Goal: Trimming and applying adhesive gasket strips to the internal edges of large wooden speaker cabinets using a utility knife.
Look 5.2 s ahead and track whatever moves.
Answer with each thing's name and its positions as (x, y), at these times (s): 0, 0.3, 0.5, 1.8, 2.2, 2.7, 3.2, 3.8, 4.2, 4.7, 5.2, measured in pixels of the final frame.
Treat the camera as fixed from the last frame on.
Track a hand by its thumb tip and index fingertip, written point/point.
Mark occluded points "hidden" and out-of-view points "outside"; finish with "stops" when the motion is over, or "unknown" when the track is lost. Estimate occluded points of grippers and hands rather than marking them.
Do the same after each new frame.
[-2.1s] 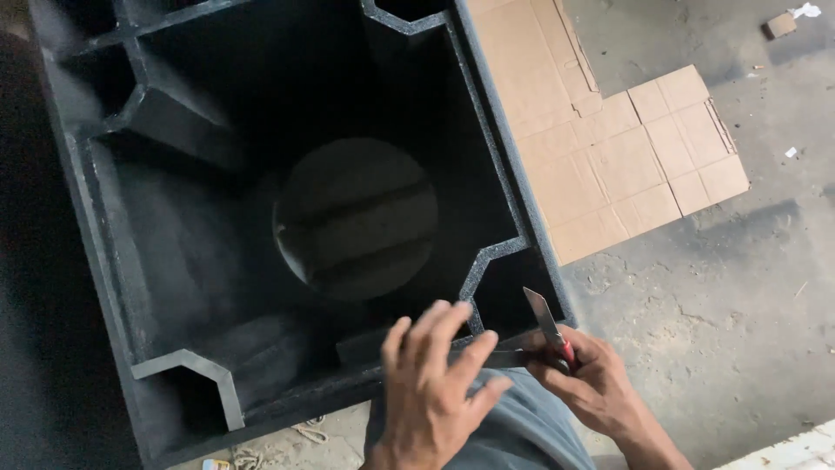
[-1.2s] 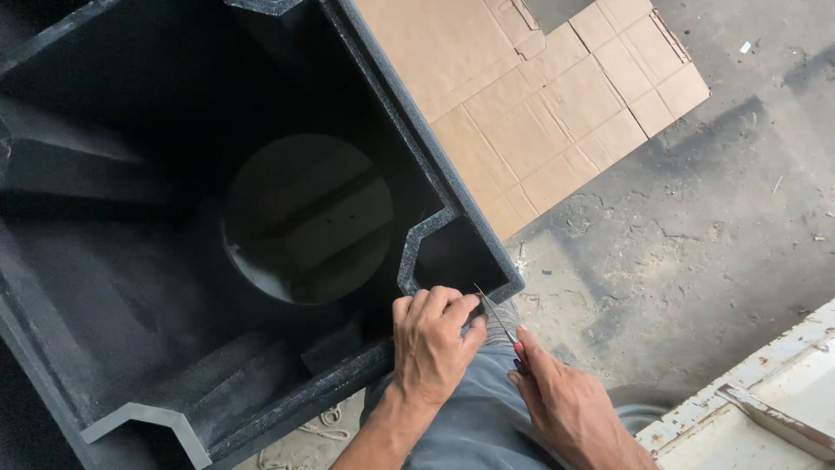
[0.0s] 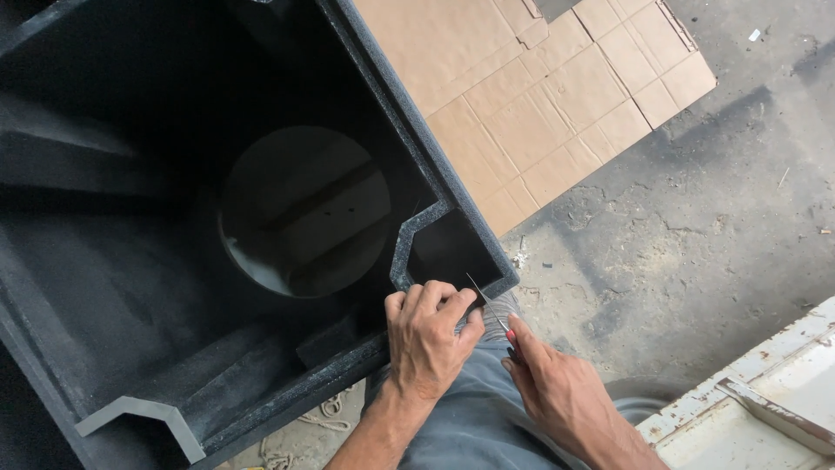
red utility knife: (509, 333) (503, 326) (507, 334) (588, 320) (573, 303) (471, 296) (547, 290) (542, 289) (532, 287) (415, 265) (434, 253)
short grey gasket strip: (475, 302) (474, 302) (475, 302) hidden (394, 332) (379, 293) (395, 291) (406, 296) (410, 297) (399, 288) (416, 286)
left hand: (470, 305)/(471, 300) (470, 304)/(468, 302) (469, 304)/(468, 304) (459, 373)/(457, 355) (398, 339)/(394, 319) (404, 328)/(381, 305) (402, 313)/(399, 308) (410, 315)/(407, 306) (412, 315)/(407, 308) (402, 317)/(397, 298) (399, 360)/(392, 348)
right hand: (508, 364)/(510, 317) (502, 356)/(505, 310) (505, 363)/(509, 316) (554, 340)/(550, 335) (535, 324)/(530, 306) (428, 324)/(434, 318) (509, 308)/(510, 299) (506, 311)/(509, 304) (496, 309)/(499, 296) (410, 306)/(415, 292) (426, 290)/(437, 288)

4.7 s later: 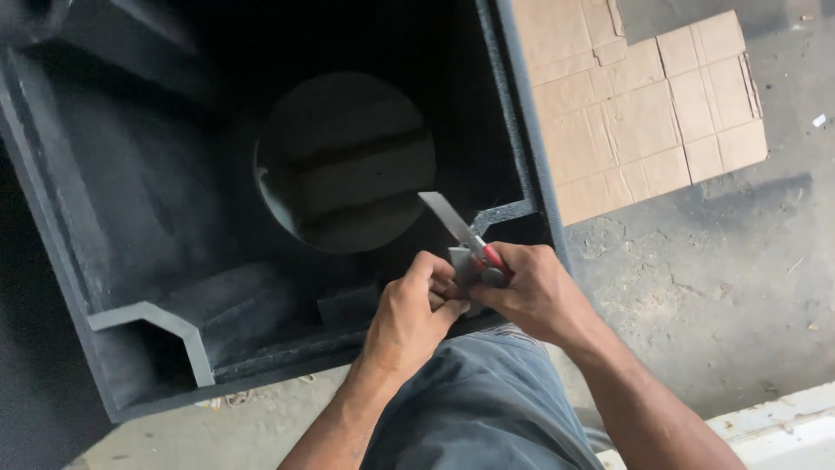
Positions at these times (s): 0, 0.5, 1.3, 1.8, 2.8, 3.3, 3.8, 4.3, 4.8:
red utility knife: (485, 256) (507, 250) (497, 252) (495, 250) (491, 247) (530, 249) (581, 306) (551, 314) (538, 292)
short grey gasket strip: (463, 274) (491, 275) (486, 279) (486, 279) (482, 272) (470, 261) (466, 292) (464, 290) (463, 283)
left hand: (461, 305)/(458, 284) (444, 345)/(443, 333) (466, 352)/(463, 326) (467, 349)/(465, 331) (487, 355)/(465, 316) (464, 300)/(441, 285) (460, 271)/(457, 266) (460, 261)/(461, 258) (466, 253)/(460, 247)
right hand: (470, 296)/(477, 283) (485, 283)/(499, 285) (480, 285)/(496, 286) (480, 283)/(498, 283) (477, 281)/(496, 277) (497, 283)/(513, 268) (572, 331)/(560, 301) (570, 323)/(546, 287) (558, 296)/(541, 271)

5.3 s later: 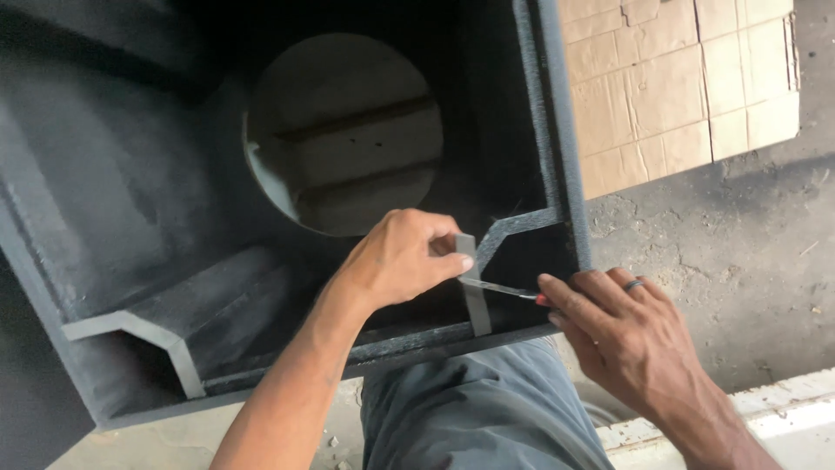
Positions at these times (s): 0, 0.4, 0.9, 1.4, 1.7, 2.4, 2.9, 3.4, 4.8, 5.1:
red utility knife: (539, 299) (553, 302) (565, 301) (611, 315) (610, 311) (573, 304) (541, 304) (553, 303) (549, 308) (555, 313)
short grey gasket strip: (472, 287) (489, 280) (488, 283) (499, 283) (499, 283) (499, 283) (470, 290) stops
left hand: (465, 259)/(452, 266) (456, 249)/(443, 258) (452, 239)/(431, 270) (424, 203)/(427, 241) (354, 214)/(371, 231) (350, 213)/(348, 231) (462, 256)/(461, 247) (489, 256)/(476, 259) (477, 261)/(474, 257) (477, 259)/(474, 257)
right hand: (557, 314)/(543, 279) (560, 319)/(546, 286) (571, 323)/(561, 285) (610, 333)/(596, 290) (612, 331)/(597, 283) (575, 314)/(563, 280) (572, 316)/(549, 281) (582, 312)/(554, 278) (572, 317)/(552, 283) (582, 328)/(562, 289)

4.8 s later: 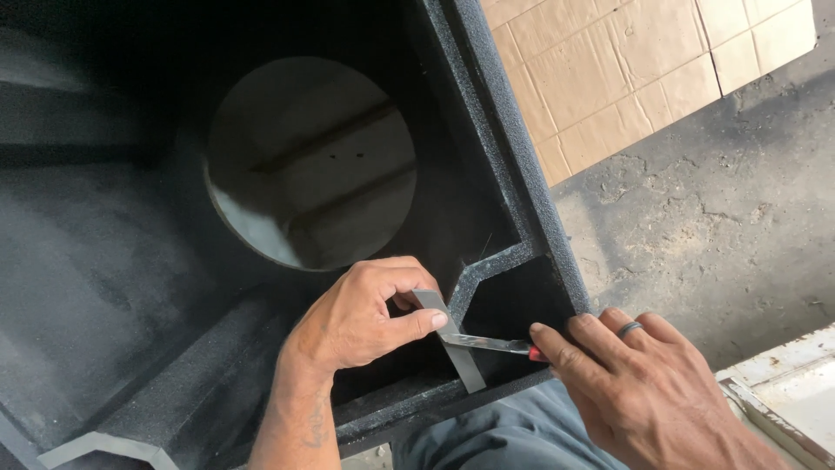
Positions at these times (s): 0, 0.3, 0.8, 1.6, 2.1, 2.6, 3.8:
red utility knife: (536, 352) (547, 352) (648, 374) (542, 460) (577, 323) (512, 270) (618, 333)
short grey gasket strip: (451, 342) (453, 341) (454, 352) (444, 457) (458, 377) stops
small grey gasket offcut: hidden hidden hidden hidden (497, 320) (457, 306) (474, 280)
left hand: (443, 318)/(442, 310) (443, 316)/(441, 309) (436, 340)/(437, 337) outside (407, 364)/(416, 322) (434, 337)/(444, 311) (452, 283)/(455, 269)
right hand: (565, 359)/(535, 323) (581, 365)/(549, 324) (649, 403)/(629, 362) outside/(487, 424) (516, 323)/(523, 310) (476, 292)/(471, 273) (563, 330)/(561, 335)

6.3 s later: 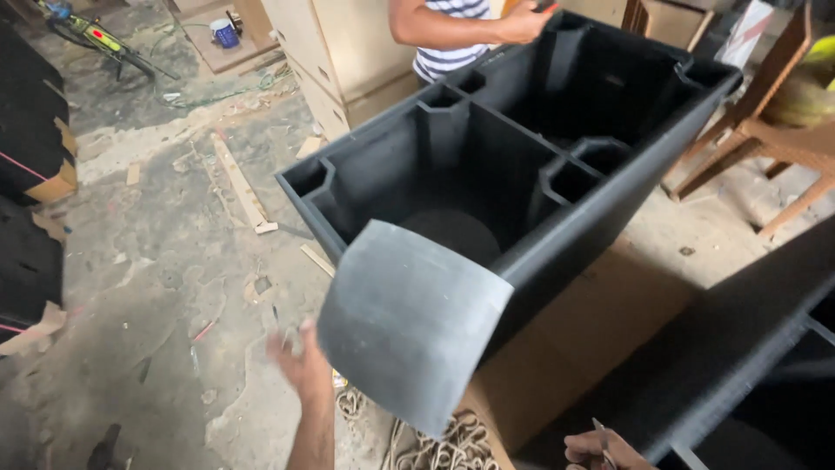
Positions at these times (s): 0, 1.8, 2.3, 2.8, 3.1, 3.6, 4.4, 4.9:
grey gasket sheet: (410, 326) (429, 308) (427, 302) (564, 316) hidden hidden hidden hidden
left hand: (309, 325)/(290, 336) (367, 227)/(367, 223) (345, 231)/(349, 224) unknown

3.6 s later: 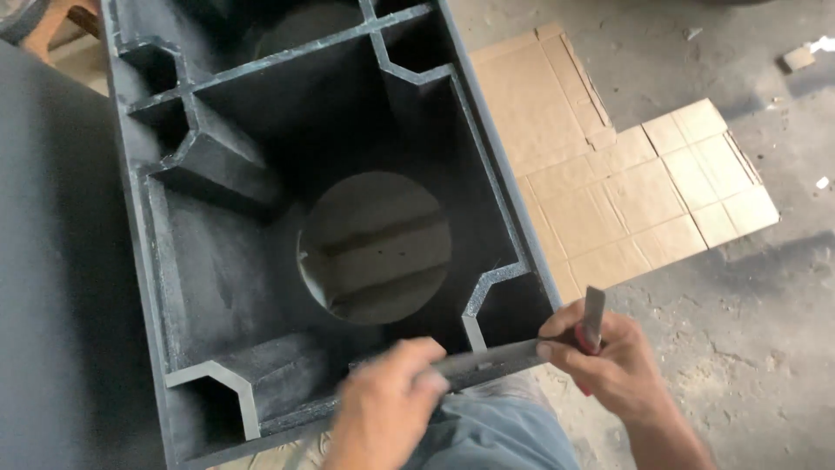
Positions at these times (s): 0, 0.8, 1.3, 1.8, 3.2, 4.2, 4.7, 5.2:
red utility knife: (587, 339) (544, 400) (551, 371) (513, 389) (502, 387) (490, 379) stops
long grey gasket strip: (450, 373) (455, 185) (500, 198) (511, 201) (511, 205) (512, 210) stops
left hand: (438, 380)/(444, 354) (457, 320)/(456, 311) (474, 308)/(472, 295) (476, 303)/(475, 288) (470, 301)/(474, 288) (468, 300)/(475, 288) (472, 302)/(463, 285) (480, 292)/(476, 279)
right hand: (543, 349)/(543, 344) (504, 384)/(504, 389) (512, 369)/(516, 377) (493, 384)/(478, 338) (492, 390)/(473, 334) (486, 381)/(467, 327) stops

